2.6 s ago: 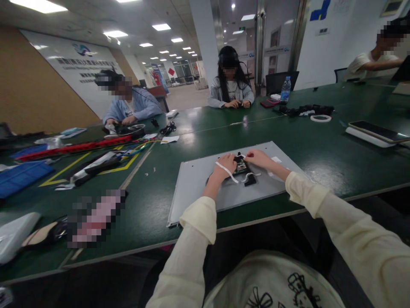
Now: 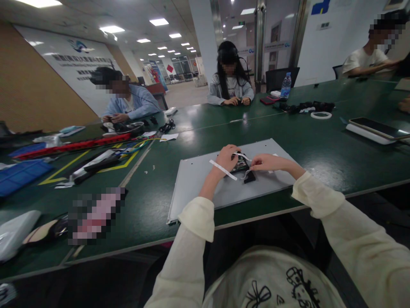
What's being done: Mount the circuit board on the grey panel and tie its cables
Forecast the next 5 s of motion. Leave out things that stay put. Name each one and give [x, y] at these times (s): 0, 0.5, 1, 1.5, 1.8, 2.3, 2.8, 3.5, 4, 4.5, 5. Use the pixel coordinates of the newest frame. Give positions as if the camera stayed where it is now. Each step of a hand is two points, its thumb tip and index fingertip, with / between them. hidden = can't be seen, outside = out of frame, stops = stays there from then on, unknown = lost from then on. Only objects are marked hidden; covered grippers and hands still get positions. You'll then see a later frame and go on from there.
long white tape strip: [224, 169] [224, 170] [221, 170] [226, 179] [229, 184] [231, 184] [232, 185] [227, 182] [229, 186] [227, 186] [224, 153]
short white tape strip: [249, 170] [247, 170] [249, 160] [248, 169] [249, 169] [249, 171] [250, 171] hidden hidden hidden [247, 173]
left hand: [235, 156]/[241, 152] [243, 157]/[247, 156] [248, 164]/[245, 167] [243, 168]/[241, 176] [244, 171]/[242, 176] [243, 173]/[241, 177] [241, 175]/[238, 177] [239, 178]/[237, 179] unknown
right hand: [251, 169]/[254, 172] [248, 164]/[252, 166] [250, 157]/[252, 161] [253, 165]/[255, 167] [253, 165]/[255, 168] [253, 167]/[255, 169] [255, 169]/[257, 163] [240, 205]/[231, 200] [237, 185]/[235, 177] [235, 195]/[235, 188] [229, 160]/[228, 158]

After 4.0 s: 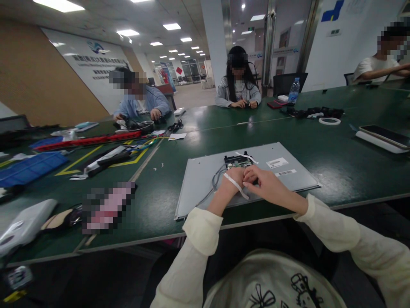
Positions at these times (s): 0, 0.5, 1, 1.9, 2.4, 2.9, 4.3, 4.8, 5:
long white tape strip: [236, 185] [235, 185] [233, 152] [209, 169] [207, 179] [210, 181] [213, 180] stops
right hand: [245, 185]/[243, 176] [243, 194]/[243, 187] [240, 159]/[238, 157] [218, 175]/[213, 174] [217, 183]/[212, 182] [218, 184]/[211, 185] [247, 204]/[233, 186] [251, 204]/[239, 182] [251, 199]/[241, 177]

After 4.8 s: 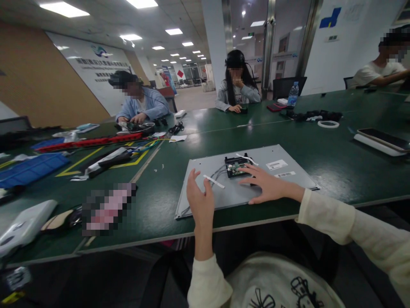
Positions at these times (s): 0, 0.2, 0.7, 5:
grey panel: [244, 178] [248, 174] [273, 159] [321, 149]
circuit board with black bracket and cables: [238, 166] [241, 164] [266, 148] [307, 135]
left hand: [205, 180]/[195, 169] [207, 181]/[198, 170] [213, 182]/[207, 172] [219, 188]/[220, 183]
right hand: [251, 205]/[239, 183] [251, 201]/[242, 179] [253, 169]/[259, 158] [303, 135]/[303, 134]

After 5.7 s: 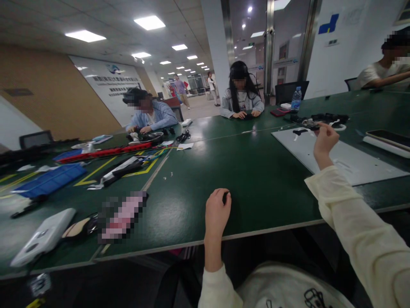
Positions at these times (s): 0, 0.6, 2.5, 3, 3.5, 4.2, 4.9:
circuit board with black bracket and cables: [310, 126] [247, 159] [243, 170] stops
long white tape strip: [297, 137] [297, 137] [297, 136] [294, 139] [273, 150] [226, 174] [231, 176]
left hand: [228, 194]/[231, 192] [226, 193]/[230, 190] [242, 165]/[239, 161] stops
right hand: [321, 130]/[316, 124] [260, 154]/[256, 154] [301, 131]/[296, 132] [293, 136]/[296, 133] unknown

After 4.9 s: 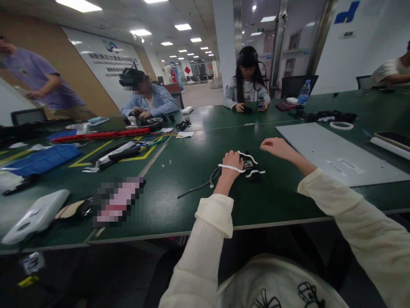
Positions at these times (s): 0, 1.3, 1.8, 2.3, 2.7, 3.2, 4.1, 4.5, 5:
grey panel: [335, 151] [324, 151] [320, 151] [307, 159] [278, 167] [260, 173] [259, 174] [259, 173] [254, 173]
circuit board with black bracket and cables: [245, 163] [243, 159] [242, 156] [243, 156] [244, 150] [257, 159] [255, 163] [255, 162] [252, 162]
long white tape strip: [231, 168] [228, 164] [226, 162] [225, 161] [226, 156] [242, 161] [232, 165] [233, 167] [229, 166]
left hand: [241, 159]/[239, 158] [240, 152]/[235, 156] [237, 151]/[235, 157] [237, 149]/[234, 155] [239, 144]/[236, 149] [253, 154]/[248, 158] [250, 159]/[243, 152] [254, 163]/[243, 153] [255, 171]/[245, 152]
right hand: [263, 148]/[262, 150] [273, 156]/[276, 149] [272, 159]/[274, 151] [269, 183]/[264, 166] [280, 219]/[259, 197] [281, 228]/[257, 213] [280, 226]/[257, 209] [277, 217]/[258, 209] [271, 214]/[255, 209]

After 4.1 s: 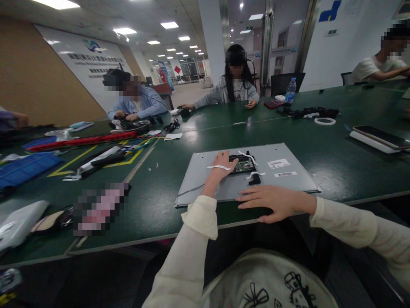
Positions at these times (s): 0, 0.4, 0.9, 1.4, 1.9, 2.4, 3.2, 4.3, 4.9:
long white tape strip: [219, 167] [219, 169] [215, 167] [217, 167] [217, 167] [231, 158] stops
left hand: [236, 160]/[229, 153] [240, 163]/[230, 154] [241, 171]/[231, 153] [241, 171]/[232, 153] [242, 167]/[233, 152] [238, 152]/[240, 147] [239, 157]/[237, 151] [237, 156]/[242, 154] [238, 158]/[242, 157]
right hand: [261, 224]/[239, 209] [257, 215]/[239, 209] [253, 213]/[237, 210] [252, 214]/[236, 209] [253, 160]/[246, 156] [249, 153]/[251, 157] [248, 151]/[249, 153] [249, 157]/[251, 159] [253, 158]/[250, 151]

